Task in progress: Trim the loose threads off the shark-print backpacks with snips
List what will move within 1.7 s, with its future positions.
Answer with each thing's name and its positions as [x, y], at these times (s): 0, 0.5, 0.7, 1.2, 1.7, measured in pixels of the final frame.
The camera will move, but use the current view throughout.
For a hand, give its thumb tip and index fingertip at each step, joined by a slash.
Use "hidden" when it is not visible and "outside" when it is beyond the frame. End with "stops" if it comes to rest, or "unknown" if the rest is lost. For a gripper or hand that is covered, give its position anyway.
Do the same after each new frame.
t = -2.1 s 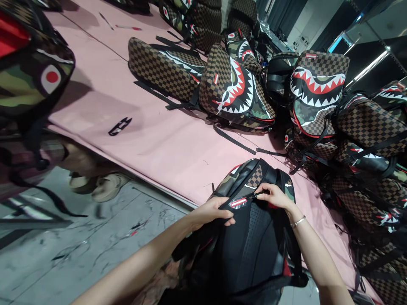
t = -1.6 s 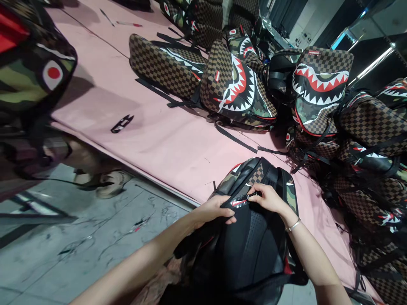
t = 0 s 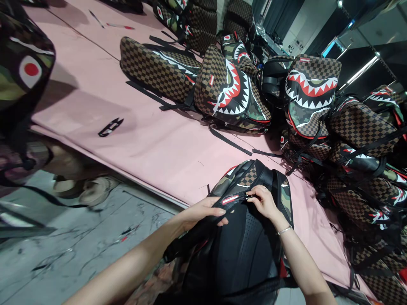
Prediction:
checkered camo shark-print backpack: [244, 233] [242, 236] [243, 237] [246, 242] [245, 240]
small black thread snips: [250, 197] [244, 201] [247, 203] [262, 215] [258, 219]
left hand: [226, 213]/[230, 210] [231, 215]/[232, 211] [237, 215]/[239, 210] [252, 210]/[250, 210] [242, 207]/[239, 210]
right hand: [248, 199]/[247, 196] [240, 203]/[239, 201] [246, 205]/[245, 203] [256, 215]/[255, 218] [253, 219]/[256, 220]

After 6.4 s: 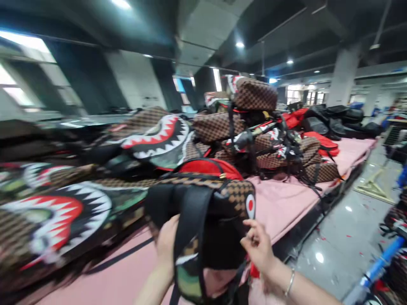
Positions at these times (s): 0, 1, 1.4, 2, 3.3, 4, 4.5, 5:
checkered camo shark-print backpack: [203, 225] [200, 231] [203, 229] [204, 229] [209, 235] [199, 231] [185, 239] [152, 258]
small black thread snips: [252, 240] [240, 240] [239, 236] [231, 235] [233, 207] [242, 216] [243, 185] [193, 213]
left hand: [189, 223]/[191, 217] [199, 243]/[207, 239] [201, 241]/[205, 244] [203, 235]/[205, 243] [221, 200]/[217, 198] [147, 183]/[155, 184] [161, 246]/[160, 242] [151, 275]/[167, 263]
right hand: [239, 244]/[237, 233] [238, 251]/[238, 232] [244, 238]/[237, 230] [239, 235]/[230, 228] [232, 210]/[231, 209] [230, 226]/[233, 211] [235, 189]/[233, 180] [195, 214]/[174, 211]

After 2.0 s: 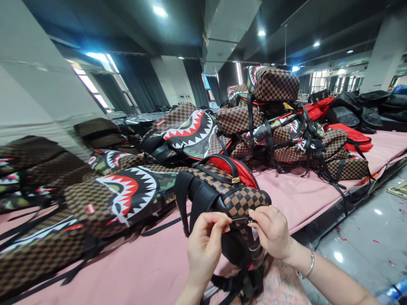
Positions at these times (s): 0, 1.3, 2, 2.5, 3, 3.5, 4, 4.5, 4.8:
checkered camo shark-print backpack: [224, 212] [228, 218] [220, 213] [210, 218] [184, 229] [182, 238] [178, 241] [181, 246] [175, 250]
small black thread snips: [248, 220] [250, 195] [258, 205] [260, 176] [215, 197] [226, 204] [219, 206] [191, 222] [187, 225]
left hand: [223, 217]/[225, 224] [239, 188]/[236, 185] [179, 168]/[186, 169] [191, 221]/[191, 217] [183, 242]/[194, 235] [141, 228]/[162, 219] [168, 208]/[172, 216] [162, 212]/[177, 205] [161, 215]/[162, 225]
right hand: [255, 222]/[246, 214] [249, 198]/[248, 197] [247, 212]/[249, 199] [252, 179]/[251, 170] [217, 198]/[199, 193] [221, 204]/[211, 201] [219, 208]/[209, 199] [197, 233]/[194, 222] [195, 233]/[197, 228]

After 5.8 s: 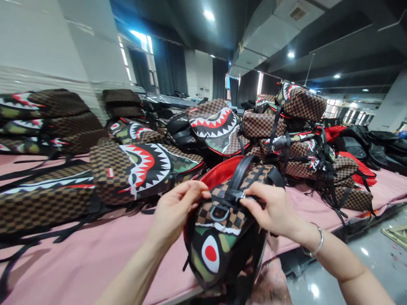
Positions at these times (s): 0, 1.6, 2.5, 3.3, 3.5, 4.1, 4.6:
checkered camo shark-print backpack: [230, 220] [222, 226] [213, 235] [216, 234] [217, 235] [216, 234] [217, 231]
small black thread snips: [240, 196] [227, 262] [200, 293] [193, 289] [192, 291] [199, 285] [203, 285]
left hand: [203, 185]/[206, 189] [194, 289]/[185, 290] [170, 294]/[168, 281] [178, 300]/[176, 291] [172, 296]/[170, 299] [182, 295]/[176, 303] [184, 297]/[185, 291]
right hand: [247, 201]/[248, 201] [221, 263]/[221, 263] [192, 296]/[186, 295] [184, 297]/[181, 295] [183, 298]/[179, 296] [188, 294]/[189, 290] [206, 282]/[201, 283]

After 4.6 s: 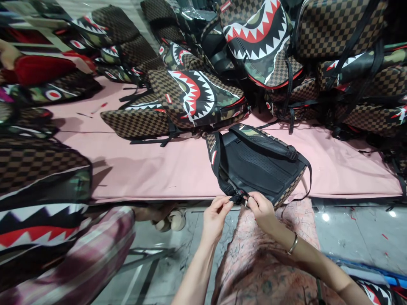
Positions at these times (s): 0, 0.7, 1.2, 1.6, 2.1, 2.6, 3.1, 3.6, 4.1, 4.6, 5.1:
checkered camo shark-print backpack: [258, 165] [258, 164] [248, 168] [231, 182] [229, 188] [227, 190] [227, 189] stops
small black thread snips: [246, 200] [242, 200] [293, 156] [270, 187] [274, 193] [266, 194] [263, 187] [266, 185] [274, 185] [271, 195] [271, 194]
left hand: [233, 204]/[234, 200] [234, 205]/[237, 201] [212, 207]/[209, 204] [180, 196]/[182, 191] [258, 191]/[250, 197] [242, 189]/[240, 190] [254, 200]/[252, 192] [252, 196]/[255, 193] [259, 200]/[261, 197] [260, 200]/[264, 197] [261, 200]/[265, 197]
right hand: [249, 200]/[245, 198] [246, 202]/[245, 203] [286, 162]/[289, 151] [266, 203]/[263, 179] [267, 198]/[264, 192] [260, 198]/[255, 192] [255, 196]/[254, 190] [260, 194]/[260, 188] [268, 189]/[265, 184] [276, 200]/[274, 196] [277, 199]/[276, 196]

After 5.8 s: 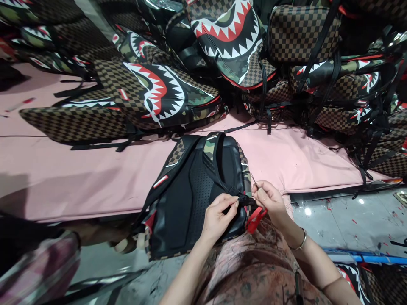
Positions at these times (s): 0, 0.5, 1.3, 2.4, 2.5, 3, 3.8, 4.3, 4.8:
small black thread snips: [255, 184] [247, 197] [247, 195] [249, 195] [249, 195] [243, 199] [244, 199] [246, 197] [253, 198]
left hand: [237, 204]/[241, 201] [238, 202]/[240, 198] [238, 202]/[241, 199] [234, 201]/[234, 200] [234, 201]/[234, 201] [235, 199]/[235, 203] [238, 200]/[237, 202] [241, 195]/[241, 199] [242, 192]/[241, 195]
right hand: [255, 190]/[249, 194] [254, 201]/[252, 198] [252, 196]/[251, 196] [240, 199]/[242, 194] [241, 200]/[242, 195] [248, 203]/[246, 199] [248, 203]/[246, 199] [245, 203]/[244, 205] [253, 200]/[249, 201]

